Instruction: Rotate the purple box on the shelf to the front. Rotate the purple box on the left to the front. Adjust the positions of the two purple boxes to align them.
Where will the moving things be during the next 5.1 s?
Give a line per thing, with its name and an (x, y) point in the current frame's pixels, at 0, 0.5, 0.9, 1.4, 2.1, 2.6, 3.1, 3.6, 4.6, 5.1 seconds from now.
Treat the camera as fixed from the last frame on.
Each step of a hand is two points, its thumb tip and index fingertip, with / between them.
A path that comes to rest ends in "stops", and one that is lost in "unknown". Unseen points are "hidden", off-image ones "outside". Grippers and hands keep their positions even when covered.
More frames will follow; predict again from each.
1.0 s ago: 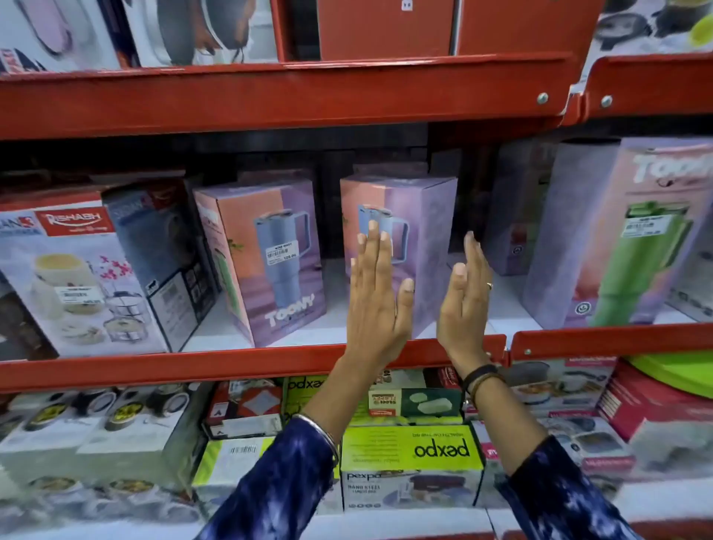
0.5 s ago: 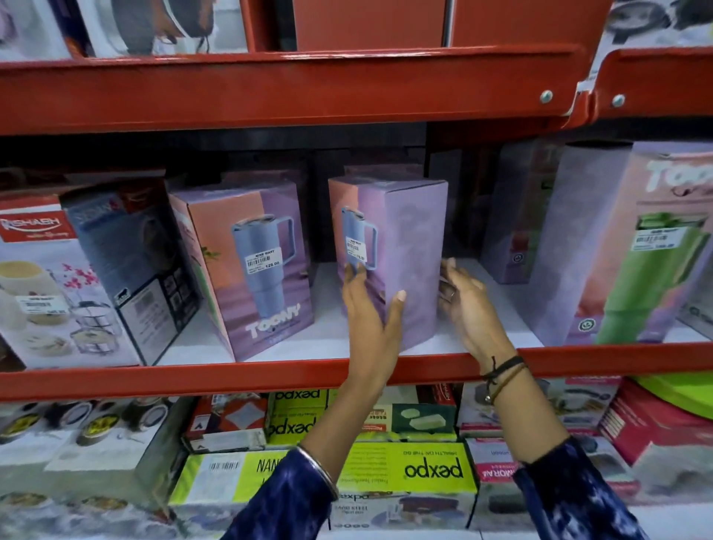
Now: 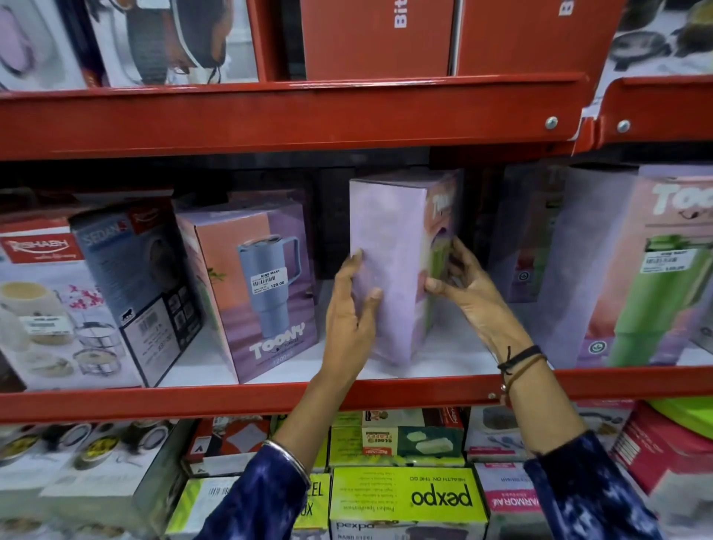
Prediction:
purple Toony tumbler box: (403, 265) (402, 274) (402, 281) stops
purple Toony tumbler box: (252, 286) (252, 286) (252, 286) (252, 286) (241, 286) (248, 270) (239, 278) (257, 286) (235, 303) (236, 303)
left hand: (383, 285)/(364, 249) (368, 284)/(347, 248) (361, 296)/(346, 253) (241, 313)/(245, 280) (203, 290)/(206, 269) (143, 290)/(212, 262) (123, 267)/(186, 247) (144, 297)/(199, 266) (92, 347)/(164, 295) (165, 352)/(186, 298)
right hand: (420, 286)/(447, 240) (436, 278)/(451, 251) (430, 288)/(445, 270) (309, 310)/(335, 272) (233, 332)/(251, 287) (211, 308)/(304, 252) (230, 308)/(303, 247) (288, 305)/(305, 271) (312, 317)/(297, 311) (376, 318)/(353, 302)

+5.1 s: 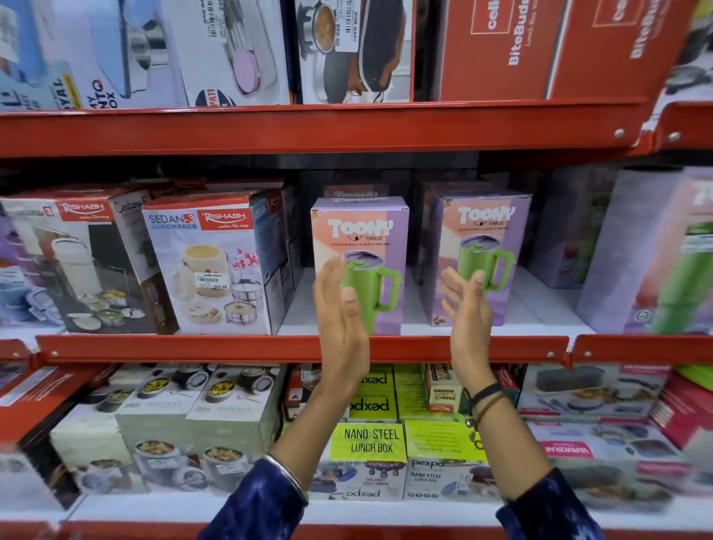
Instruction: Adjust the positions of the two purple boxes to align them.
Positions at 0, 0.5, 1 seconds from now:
left hand: (348, 286)/(345, 255) (439, 263)/(434, 248) (438, 271)/(438, 252)
right hand: (479, 276)/(448, 270) (559, 257)/(532, 257) (565, 271)/(521, 271)

